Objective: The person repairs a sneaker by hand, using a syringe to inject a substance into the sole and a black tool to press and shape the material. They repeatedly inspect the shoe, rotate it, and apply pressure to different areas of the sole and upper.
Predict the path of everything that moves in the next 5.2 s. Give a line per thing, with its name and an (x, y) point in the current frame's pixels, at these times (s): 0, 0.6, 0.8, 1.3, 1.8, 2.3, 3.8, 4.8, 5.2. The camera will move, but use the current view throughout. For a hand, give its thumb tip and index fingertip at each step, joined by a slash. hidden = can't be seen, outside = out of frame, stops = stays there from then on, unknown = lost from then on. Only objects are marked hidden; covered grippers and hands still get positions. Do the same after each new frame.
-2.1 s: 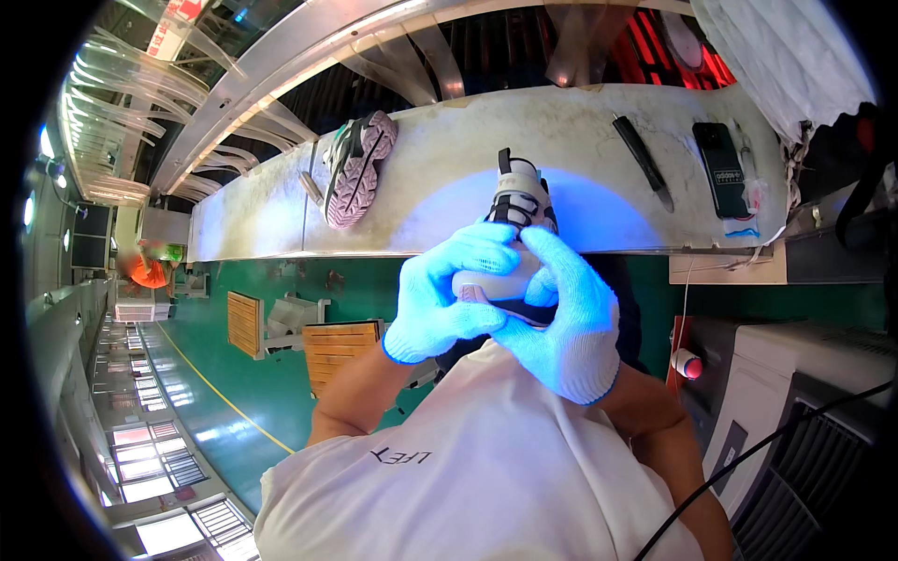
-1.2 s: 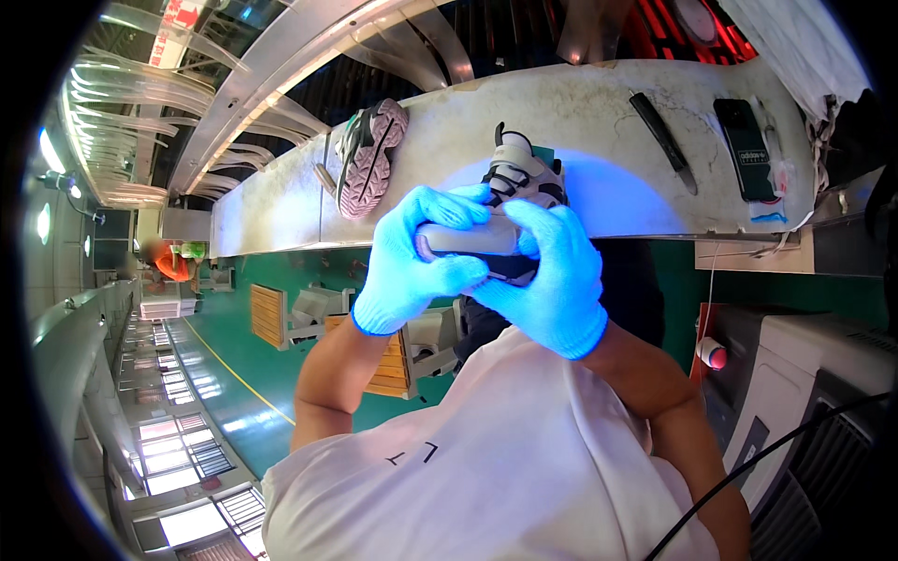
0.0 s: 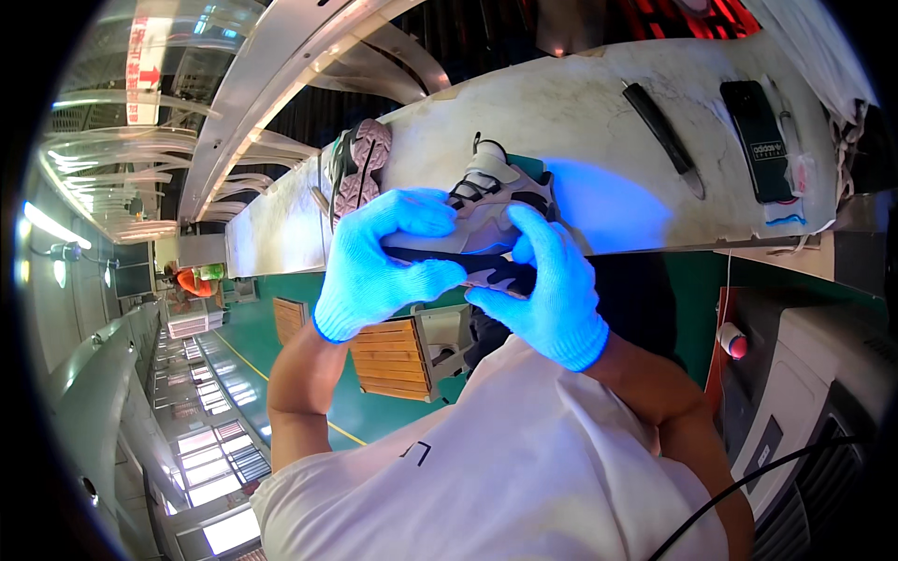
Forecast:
white and black sneaker with pink sole: (484, 227) (472, 221) (467, 216) (473, 213) (483, 235) (483, 231) (548, 240) (468, 291) (490, 292)
left hand: (458, 282)/(443, 227) (435, 279)/(431, 226) (432, 254)/(436, 198) (471, 238)/(443, 212) (445, 295)/(442, 228) (435, 290)/(442, 228) (461, 321)/(483, 240) (502, 374)/(469, 333) (475, 392)/(466, 385)
right hand: (478, 297)/(511, 212) (473, 284)/(490, 190) (464, 279)/(475, 184) (457, 269)/(476, 179) (496, 296)/(524, 226) (499, 285)/(523, 208) (555, 296)/(600, 206) (441, 364)/(448, 287) (482, 403)/(498, 344)

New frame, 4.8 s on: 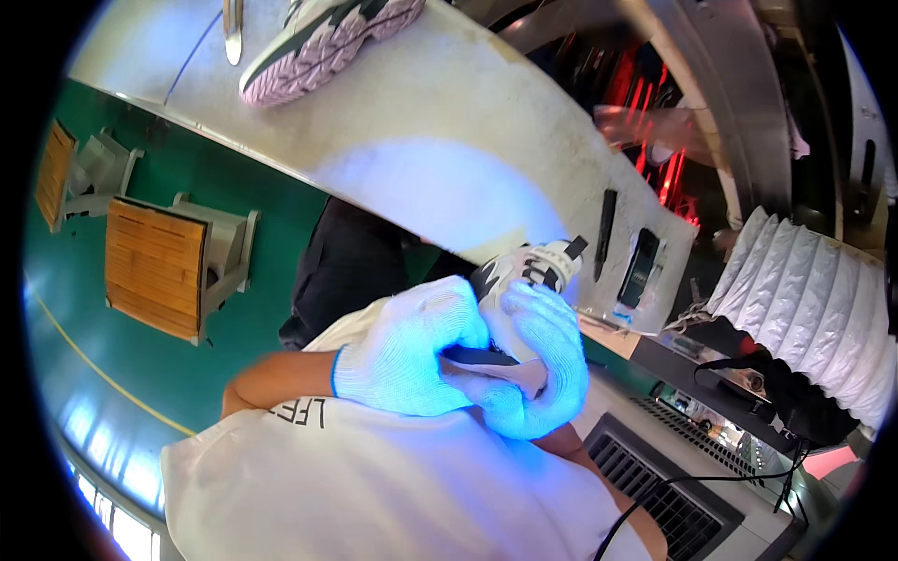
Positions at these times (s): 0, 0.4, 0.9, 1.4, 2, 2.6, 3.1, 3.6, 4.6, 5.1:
white and black sneaker with pink sole: (508, 306) (522, 313) (543, 311) (539, 300) (545, 315) (541, 244) (538, 256) (539, 259) (537, 192) (612, 248)
left hand: (488, 388)/(467, 342) (515, 416)/(519, 411) (522, 408)/(561, 378) (532, 420)/(551, 377) (511, 385)/(521, 356) (544, 340)/(570, 307) (486, 286)/(515, 259) (516, 295)/(533, 256) (515, 215)/(579, 159) (579, 273)/(606, 194)
right hand: (467, 385)/(532, 309) (474, 419)/(522, 366) (524, 418)/(549, 397) (520, 417)/(535, 404) (520, 403)/(572, 360) (533, 347)/(569, 313) (522, 309)/(559, 269) (533, 298)/(560, 255) (605, 176)/(553, 158) (628, 294)/(641, 188)

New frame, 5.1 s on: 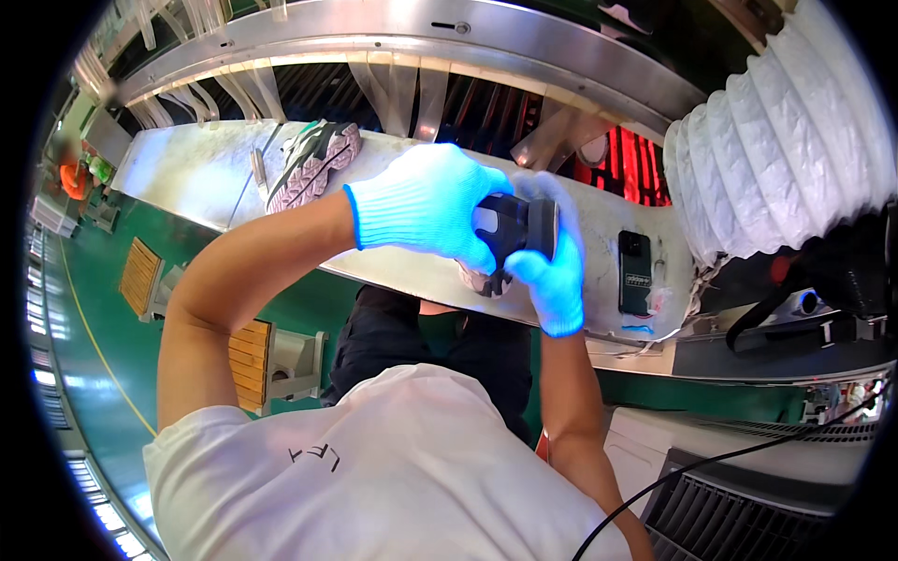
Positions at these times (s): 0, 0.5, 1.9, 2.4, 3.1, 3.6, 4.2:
white and black sneaker with pink sole: (514, 233) (482, 259) (535, 256) (549, 262) (519, 313) (463, 288) (401, 274)
black-handled knife tool: (566, 247) (566, 247) (566, 247) (566, 247) (566, 247) (566, 247) (521, 257)
left hand: (478, 259)/(484, 194) (448, 288)/(462, 212) (495, 279)/(488, 232) (512, 280)/(508, 242) (495, 350)/(507, 319) (442, 334)/(452, 226) (378, 336)/(375, 224)
right hand: (534, 261)/(541, 181) (494, 322)/(526, 201) (582, 268)/(574, 197) (578, 247)/(578, 208) (564, 335)/(563, 281) (482, 347)/(539, 276) (511, 238)/(519, 242)

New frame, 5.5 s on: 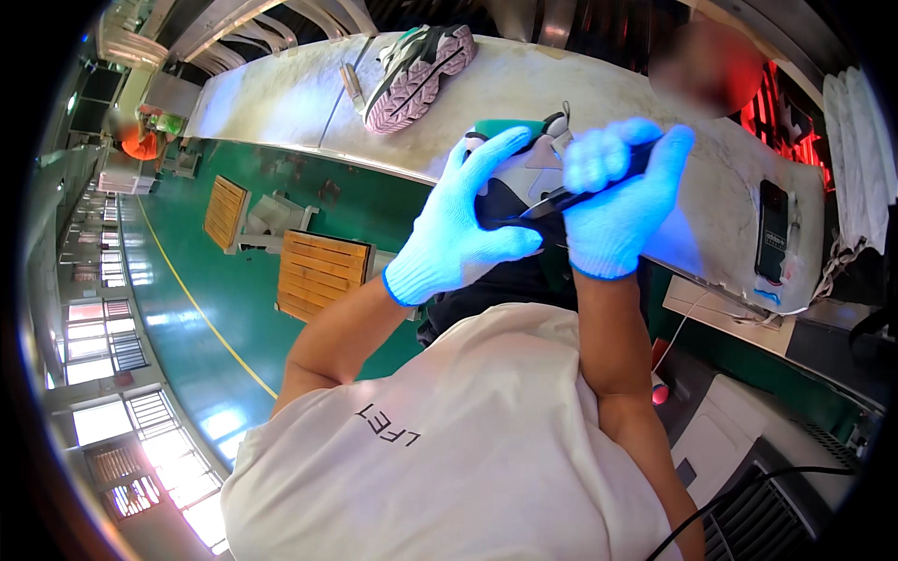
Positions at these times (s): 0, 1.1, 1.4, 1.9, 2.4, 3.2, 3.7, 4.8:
white and black sneaker with pink sole: (525, 182) (518, 178) (527, 185) (558, 169) (553, 179) (579, 180) (604, 164) (609, 162)
black-handled knife tool: (582, 188) (555, 150) (558, 189) (680, 151) (639, 185) (633, 184) (698, 180) (688, 166)
left hand: (535, 251)/(519, 140) (511, 225)/(494, 123) (515, 220)/(493, 121) (533, 196)/(517, 113) (535, 192)/(556, 132) (574, 229)/(616, 179) (535, 195)/(557, 126) (593, 212)/(613, 94)
right hand: (693, 133)/(635, 142) (603, 99)/(569, 141) (657, 112)/(616, 138) (637, 142)/(650, 128) (602, 201)/(610, 180) (585, 132)/(573, 143) (665, 130)/(652, 134) (736, 106)/(711, 106)

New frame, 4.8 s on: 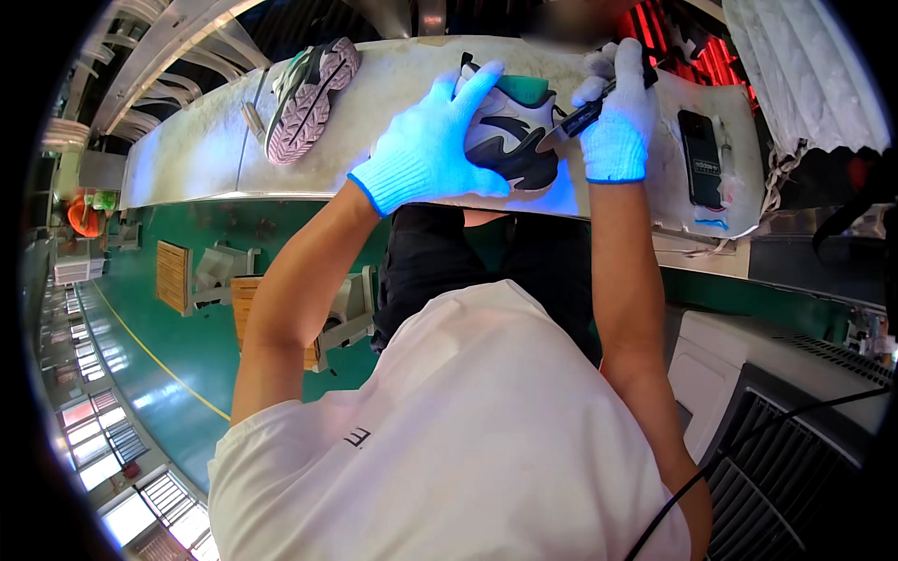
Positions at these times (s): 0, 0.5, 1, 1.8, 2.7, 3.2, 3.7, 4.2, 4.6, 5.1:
white and black sneaker with pink sole: (502, 133) (501, 134) (494, 144) (468, 145) (493, 144) (497, 158) (491, 162) (472, 232) (477, 230) (497, 150)
black-handled knife tool: (586, 115) (580, 143) (566, 165) (536, 148) (573, 160) (557, 182) (555, 173) (563, 146) (542, 169) (581, 146)
left hand: (499, 186)/(493, 65) (502, 188)/(494, 67) (496, 190)/(500, 90) (421, 181)/(409, 101) (503, 189)/(466, 100) (499, 196)/(470, 102) (494, 208)/(464, 124) (450, 237)/(441, 216) (463, 250)/(445, 228) (494, 195)/(453, 97)
right hand: (627, 43)/(602, 50) (618, 67)/(591, 71) (594, 104)/(585, 123) (553, 74)/(552, 81) (591, 106)/(576, 119) (561, 122)/(548, 133) (561, 123)/(551, 138) (531, 139)/(522, 154) (500, 157)/(509, 178) (566, 89)/(558, 111)

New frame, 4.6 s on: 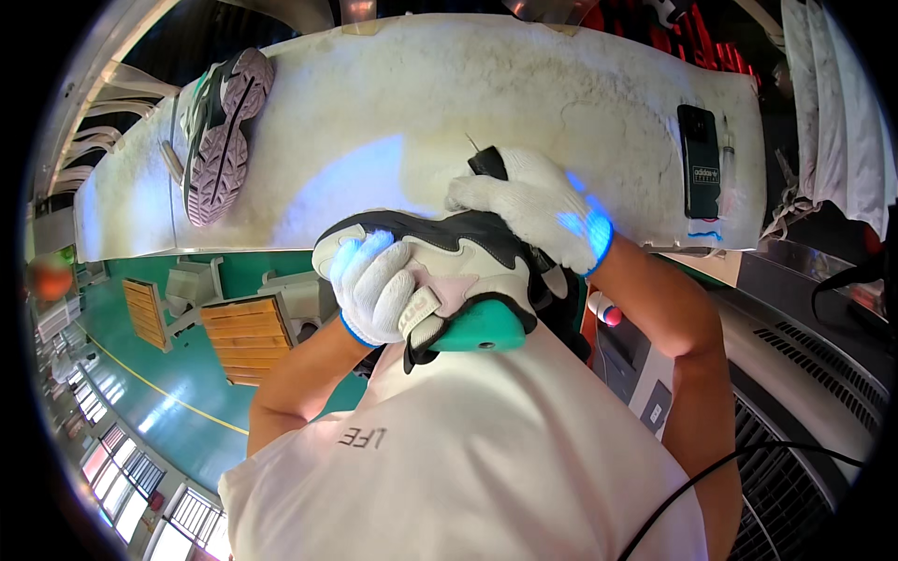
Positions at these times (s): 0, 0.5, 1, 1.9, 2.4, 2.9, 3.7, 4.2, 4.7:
white and black sneaker with pink sole: (442, 278) (456, 185) (463, 117) (450, 199) hidden hidden hidden hidden hidden
black-handled knife tool: (516, 213) (565, 169) (547, 195) (623, 193) (623, 193) (623, 193) (623, 193) hidden hidden
left hand: (428, 293)/(405, 273) (458, 241)/(392, 119) (440, 181)/(423, 85) (413, 228)/(369, 167) (386, 173)/(361, 144) (390, 170)/(367, 145) (383, 177)/(359, 150) (386, 172)/(365, 155) (390, 156)/(374, 146)
right hand: (461, 191)/(474, 212) (544, 84)/(533, 112) (508, 185)/(525, 169) (488, 207)/(492, 144) unknown

